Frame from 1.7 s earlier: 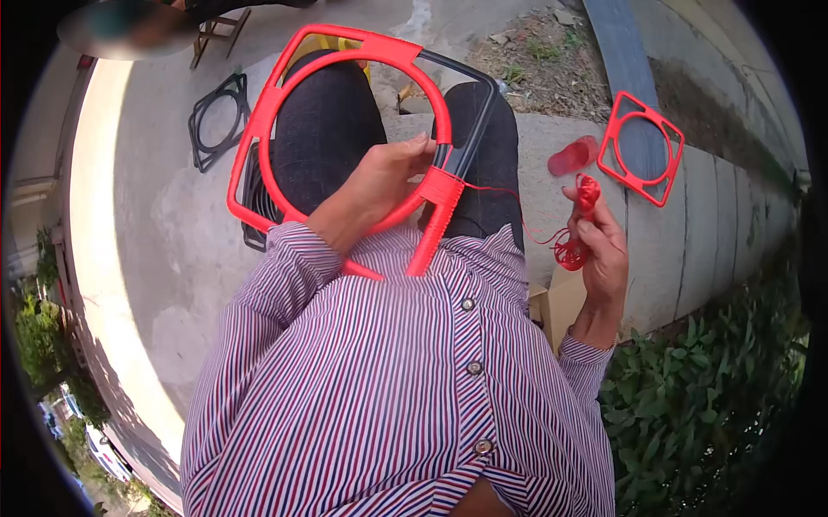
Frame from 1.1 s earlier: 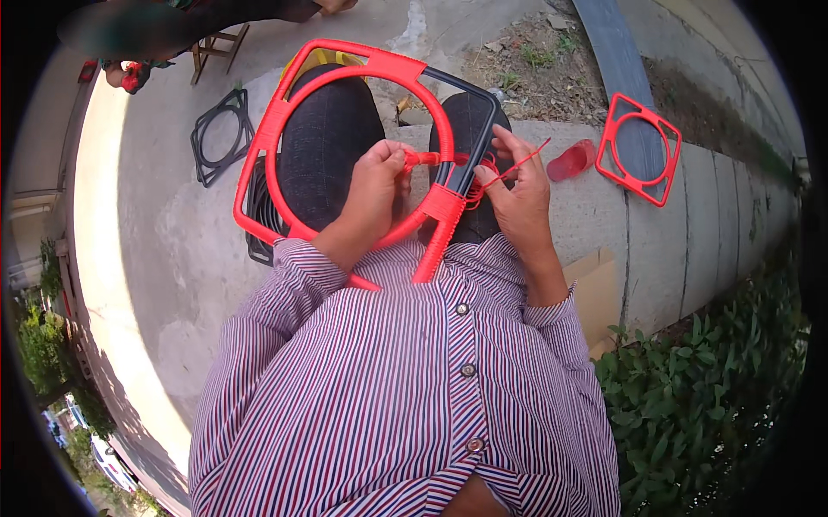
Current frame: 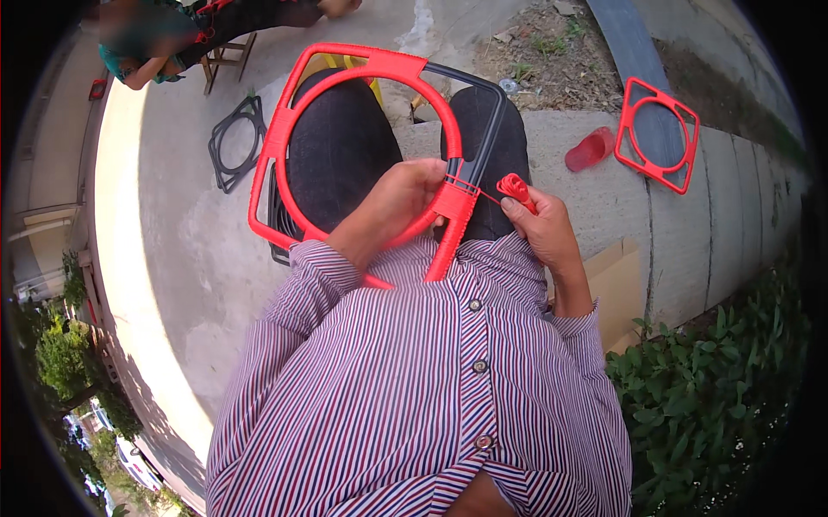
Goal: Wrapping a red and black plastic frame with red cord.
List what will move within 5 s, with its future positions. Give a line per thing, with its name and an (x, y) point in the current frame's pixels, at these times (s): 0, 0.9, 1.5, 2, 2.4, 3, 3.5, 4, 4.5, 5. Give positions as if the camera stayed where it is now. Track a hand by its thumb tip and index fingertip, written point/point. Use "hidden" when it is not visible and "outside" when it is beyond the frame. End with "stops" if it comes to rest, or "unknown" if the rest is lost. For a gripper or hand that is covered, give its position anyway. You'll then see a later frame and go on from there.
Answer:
bundle of red cord: (517, 194) (481, 176) (480, 180) (482, 181) (482, 183) (484, 178) (493, 181) (556, 220) (541, 147) (463, 165)
left hand: (438, 175)/(456, 172) (424, 192)/(458, 183) (435, 180)/(449, 184) (429, 194)/(452, 188) (435, 188)/(453, 183) (433, 180)/(452, 182) (434, 175)/(434, 175) (460, 186)/(457, 194) (461, 174)/(466, 181) (443, 159)/(447, 143)
right hand: (509, 195)/(506, 203) (462, 192)/(462, 191) (462, 197)/(463, 188) (461, 199)/(461, 182) (462, 200)/(463, 191) (473, 185)/(472, 198) (486, 190)/(487, 203) (552, 208)/(549, 208) (534, 145)/(538, 131) (459, 168)/(455, 132)

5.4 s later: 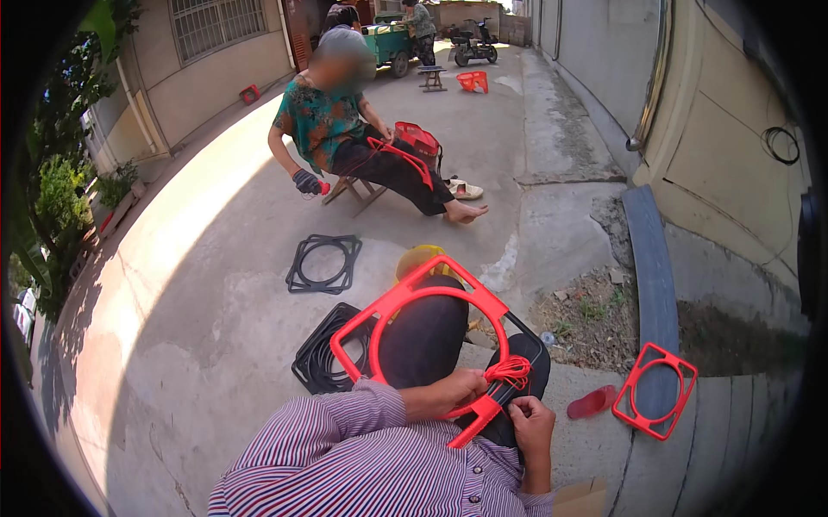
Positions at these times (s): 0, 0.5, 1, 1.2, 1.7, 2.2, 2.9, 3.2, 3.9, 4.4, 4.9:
bundle of red cord: (506, 372) (503, 379) (563, 430) (526, 404) (650, 476) (512, 410) (563, 441) (625, 463) (533, 452) (497, 379) (500, 360)
left hand: (484, 389)/(492, 384) (481, 385)/(495, 379) (483, 394)/(493, 392) (485, 395)/(488, 397) (485, 374)/(488, 384) (489, 390)/(496, 394) (476, 363)/(483, 366) (486, 375)/(501, 373) (480, 387)/(496, 390) (488, 372)/(496, 356) (481, 391)/(494, 384)
right hand: (512, 407)/(514, 405) (512, 402)/(517, 402) (574, 411)/(578, 400) (514, 407)/(519, 400) (686, 466)/(683, 461) (500, 413)/(518, 388) (578, 432)/(572, 430) (651, 432)/(644, 429) (528, 439)/(525, 443) (504, 381)/(507, 363) (505, 408)/(511, 403)

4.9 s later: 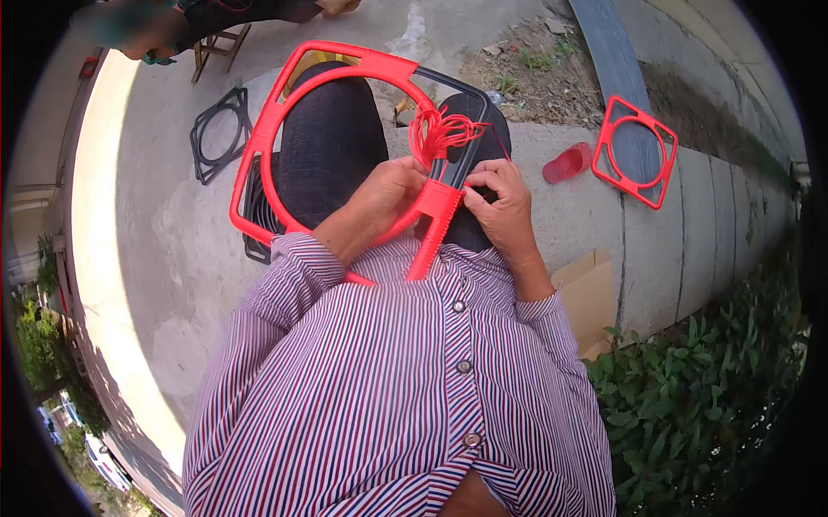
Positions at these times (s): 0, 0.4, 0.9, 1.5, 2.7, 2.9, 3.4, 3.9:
bundle of red cord: (435, 137) (536, 216) (604, 234) (591, 221) (447, 162) (466, 175) (575, 207) (508, 204)
left hand: (427, 184)/(440, 169) (433, 186)/(449, 168) (424, 175)/(434, 160) (422, 164)/(426, 162) (435, 152)/(439, 160) (427, 153)/(433, 162) (422, 155)/(447, 149) (431, 179)/(448, 179)
right hand: (465, 196)/(471, 187) (585, 215)/(578, 208) (644, 197)/(636, 190) (608, 192)/(601, 183) (444, 175)/(442, 151) (487, 190)/(486, 182) (596, 176)/(584, 175) (492, 209)/(488, 213)

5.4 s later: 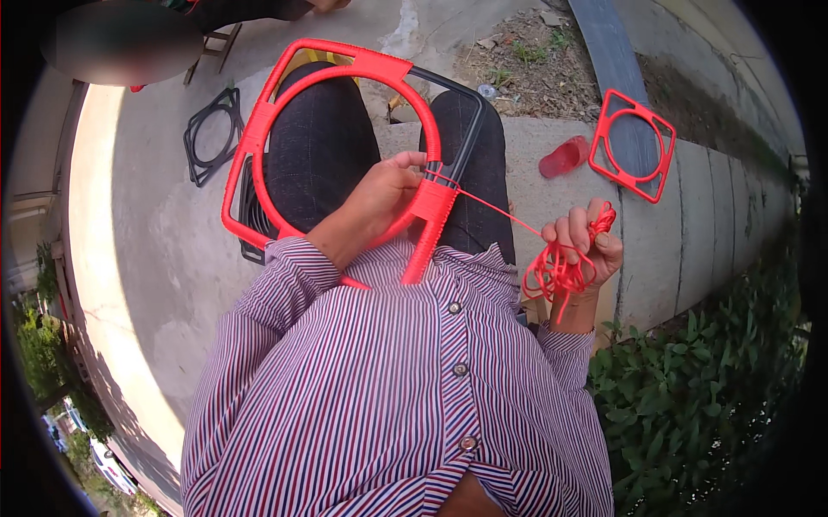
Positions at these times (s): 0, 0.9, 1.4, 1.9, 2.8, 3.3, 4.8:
bundle of red cord: (569, 258) (657, 252) (463, 205) (458, 173) (516, 208) (552, 206) (514, 190)
left hand: (421, 183)/(436, 165) (416, 161)/(427, 175) (424, 176)/(432, 168) (428, 171)/(437, 168) (424, 147)/(439, 151) stops
right hand: (593, 239)/(590, 224) (679, 240)/(673, 234) (456, 219)/(469, 181) (456, 184)/(472, 143) (531, 198)/(523, 201) (577, 187)/(569, 198) (508, 183)/(499, 177)

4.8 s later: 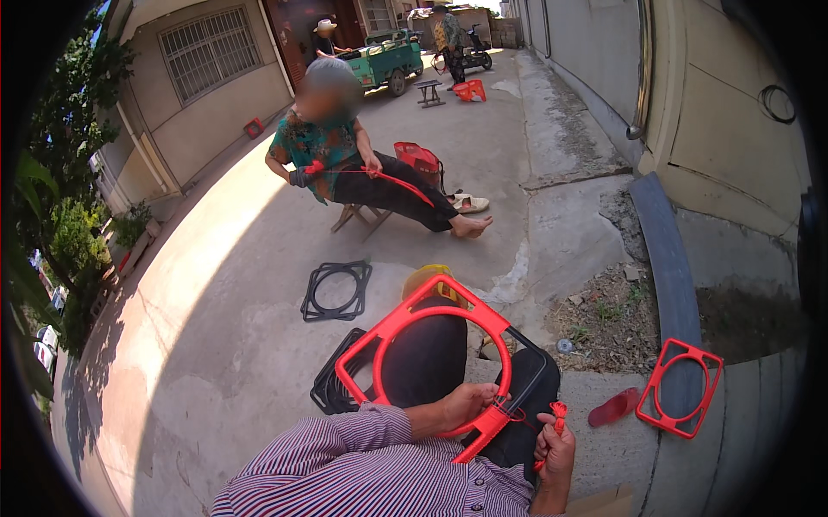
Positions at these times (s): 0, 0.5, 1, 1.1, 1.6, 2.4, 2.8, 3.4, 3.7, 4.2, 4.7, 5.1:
bundle of red cord: (552, 429) (536, 421) (535, 423) (538, 423) (540, 424) (557, 431) (565, 461) (557, 451) (523, 394) (504, 375) (621, 476) (532, 433)
left hand: (495, 388)/(508, 395) (494, 392)/(508, 394) (492, 397)/(507, 395) (492, 396)/(507, 395) (493, 396)/(508, 395) (489, 397)/(506, 395) (494, 396)/(503, 404) (489, 406)/(496, 404) (492, 386)/(499, 380) (490, 410)/(502, 403) (488, 405)/(503, 397) (494, 411)/(499, 408)
right hand: (549, 424)/(544, 418) (524, 430)/(526, 417) (519, 431)/(519, 434) (522, 430)/(522, 434) (525, 429)/(524, 434) (552, 426)/(548, 436) (568, 451)/(563, 462) (556, 446)/(554, 452) (526, 405)/(533, 386) (508, 429)/(519, 417) (644, 450)/(640, 453) (524, 422)/(526, 419)

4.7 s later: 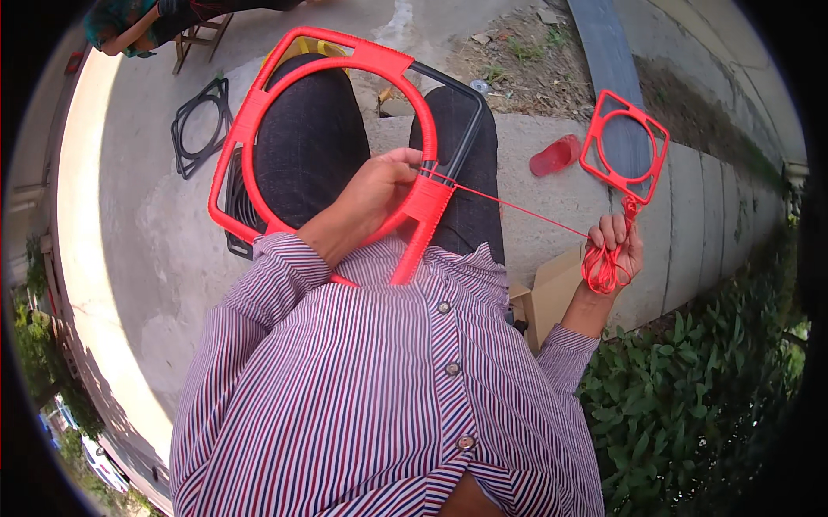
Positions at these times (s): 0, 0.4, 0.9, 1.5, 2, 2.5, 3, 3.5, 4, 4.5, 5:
bundle of red cord: (608, 256) (485, 202) (641, 262) (466, 192) (479, 192) (548, 223) (539, 231) (520, 216) (437, 149) (461, 174) (549, 212)
left hand: (416, 176)/(431, 160) (425, 181)/(431, 176) (407, 150)/(422, 164) (410, 162)/(412, 166) (390, 142)/(404, 147) (417, 160)/(436, 149) (418, 168)/(430, 164) (412, 166)/(427, 162) (412, 157)/(414, 137) (411, 176)/(420, 164) (420, 170)/(427, 160)
right hand: (629, 225)/(625, 228) (470, 188)/(471, 184) (667, 244)/(660, 230) (460, 188)/(475, 141) (505, 195)/(502, 183) (571, 180)/(556, 174) (532, 209)/(530, 218) (512, 199)/(510, 203) (448, 156)/(454, 136) (483, 193)/(486, 189) (564, 186)/(559, 181)

